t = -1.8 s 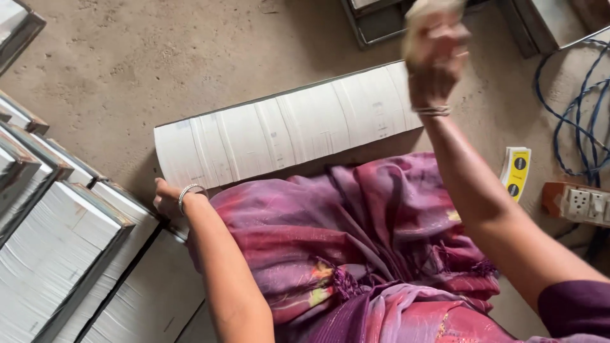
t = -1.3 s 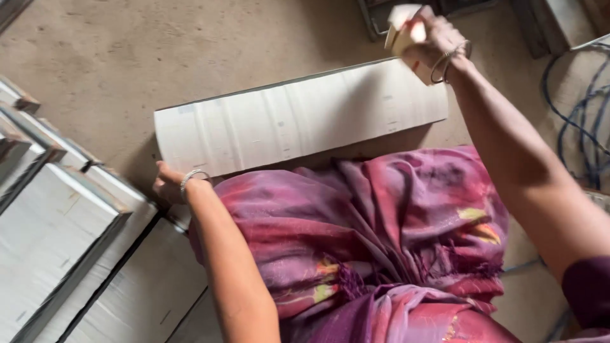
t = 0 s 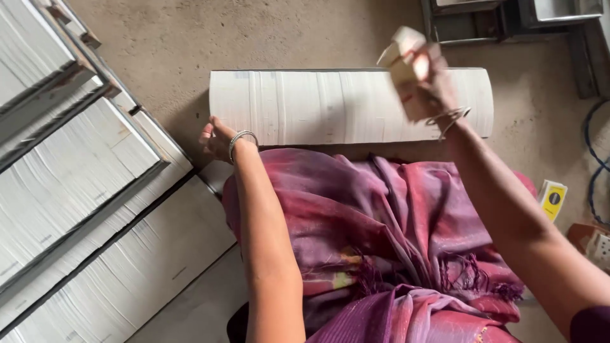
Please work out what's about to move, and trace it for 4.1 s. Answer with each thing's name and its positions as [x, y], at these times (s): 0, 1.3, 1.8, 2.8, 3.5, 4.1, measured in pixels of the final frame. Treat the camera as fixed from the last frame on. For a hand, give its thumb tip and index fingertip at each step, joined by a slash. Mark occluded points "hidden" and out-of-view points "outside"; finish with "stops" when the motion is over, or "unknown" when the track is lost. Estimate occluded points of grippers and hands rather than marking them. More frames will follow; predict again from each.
cream paper bundle tied with red rubber bands: [408, 72] [370, 57] [374, 57] [244, 107] [230, 79] [306, 23]
left hand: [212, 118]/[213, 128] [218, 123]/[216, 131] [214, 120]/[212, 130] [193, 152]/[200, 142] [209, 149]/[230, 128] [205, 146]/[232, 129]
right hand: [403, 83]/[419, 48] [355, 74]/[359, 46] [343, 99]/[357, 66] [256, 137]/[232, 105] [244, 109]/[222, 71] [297, 52]/[292, 38]

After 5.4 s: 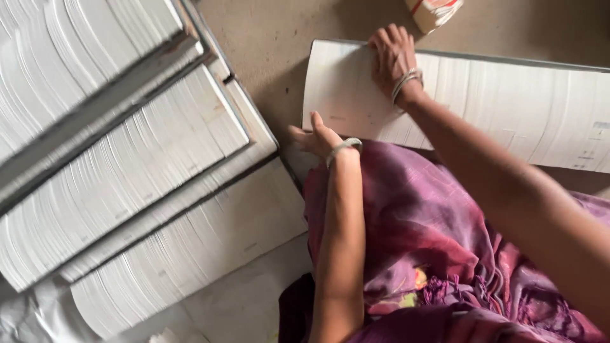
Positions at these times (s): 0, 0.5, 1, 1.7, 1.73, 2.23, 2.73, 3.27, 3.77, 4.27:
left hand: [309, 107]/[293, 108] [356, 53]/[362, 49] [358, 49]/[366, 38] [375, 40]/[369, 44] [375, 39]/[370, 44] [373, 43]/[371, 47] [375, 39]/[374, 42] [379, 46]/[377, 47] [337, 108]/[304, 90] [292, 89]/[311, 85]
right hand: [378, 54]/[376, 47] [382, 58]/[376, 52] [382, 59]/[374, 53] [365, 124]/[371, 88] [359, 138]/[366, 98] [365, 141]/[376, 103] [402, 122]/[423, 80] [500, 100]/[523, 76] unknown

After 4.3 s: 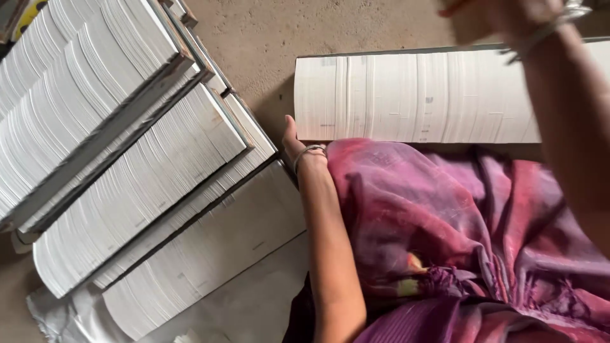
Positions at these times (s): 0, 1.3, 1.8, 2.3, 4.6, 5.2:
long metal tray filled with white paper cup blanks: [457, 96] [457, 96] [457, 96] [457, 96] [528, 103] [535, 116]
cream paper bundle tied with red rubber bands: hidden [368, 110] [502, 61] outside hidden hidden
left hand: [286, 113]/[304, 105] [287, 115]/[294, 115] [316, 89]/[280, 84] [278, 75]/[275, 89] [281, 84]/[298, 84] [312, 65]/[294, 89]

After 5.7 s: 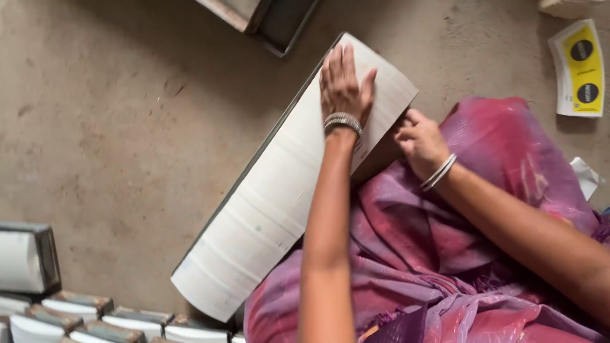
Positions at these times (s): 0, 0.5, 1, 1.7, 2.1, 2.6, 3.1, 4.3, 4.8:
thin stack of yellow Nescafe cup blanks: [581, 70] [581, 70] [581, 70] [578, 60] [570, 62] [589, 49] [449, 18] [413, 52] [399, 49]
left hand: [371, 70]/[343, 46] [389, 11]/[380, 16] [393, 66]/[390, 60] [390, 49]/[371, 59] [385, 56]/[370, 64] [382, 59]/[367, 66] [379, 65]/[365, 72] [389, 82]/[370, 82] [397, 80]/[376, 82]
right hand: [398, 134]/[393, 113] [414, 116]/[419, 116] [392, 137]/[391, 112] [550, 83]/outside [549, 74]/[589, 58] [554, 67]/[600, 37] [455, 13]/[458, 4] [399, 55]/[408, 36] [389, 47]/[404, 44]

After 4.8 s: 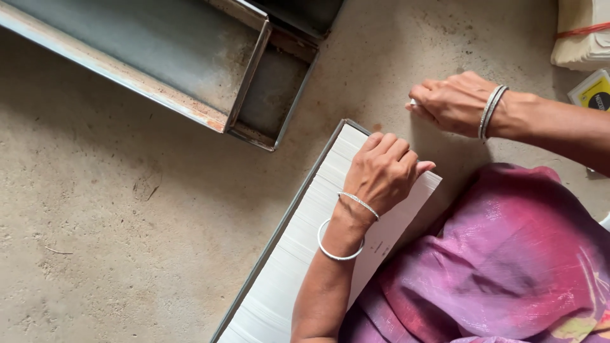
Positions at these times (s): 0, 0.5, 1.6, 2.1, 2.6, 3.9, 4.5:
thin stack of yellow Nescafe cup blanks: [419, 105] [411, 145] [415, 162] [409, 163] [412, 168] [392, 187] [387, 181]
left hand: [434, 166]/[405, 169] [431, 165]/[426, 159] [347, 140]/[344, 131] [368, 137]/[353, 135] [382, 140]/[364, 155] [369, 155]/[355, 166] [369, 151]/[353, 160]
right hand: [409, 110]/[426, 102] [360, 133]/[376, 128] [354, 135]/[375, 131] [423, 163]/[424, 160] [428, 169]/[434, 167] [390, 191]/[408, 187] [392, 189]/[405, 186]

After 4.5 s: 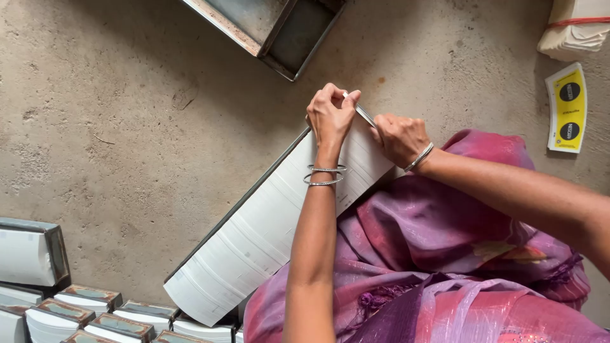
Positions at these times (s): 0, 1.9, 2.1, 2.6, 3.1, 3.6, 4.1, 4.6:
cream paper bundle tied with red rubber bands: [577, 24] [607, 4] [577, 11] [407, 22] [388, 1] [441, 49] [448, 73] [357, 20]
thin stack of yellow Nescafe cup blanks: [367, 117] [389, 101] [389, 101] [389, 101] hidden hidden hidden hidden
left hand: [356, 92]/[342, 100] [374, 161]/[389, 131] [369, 165]/[382, 128] [387, 171]/[376, 127] [382, 168]/[374, 122] [373, 169]/[361, 126] [375, 167]/[359, 124] [377, 161]/[364, 127]
right hand: [372, 129]/[383, 129] outside [569, 23]/outside [414, 35]/outside [388, 53]/[381, 9] [416, 53]/outside [431, 72]/[491, 33] [352, 35]/outside

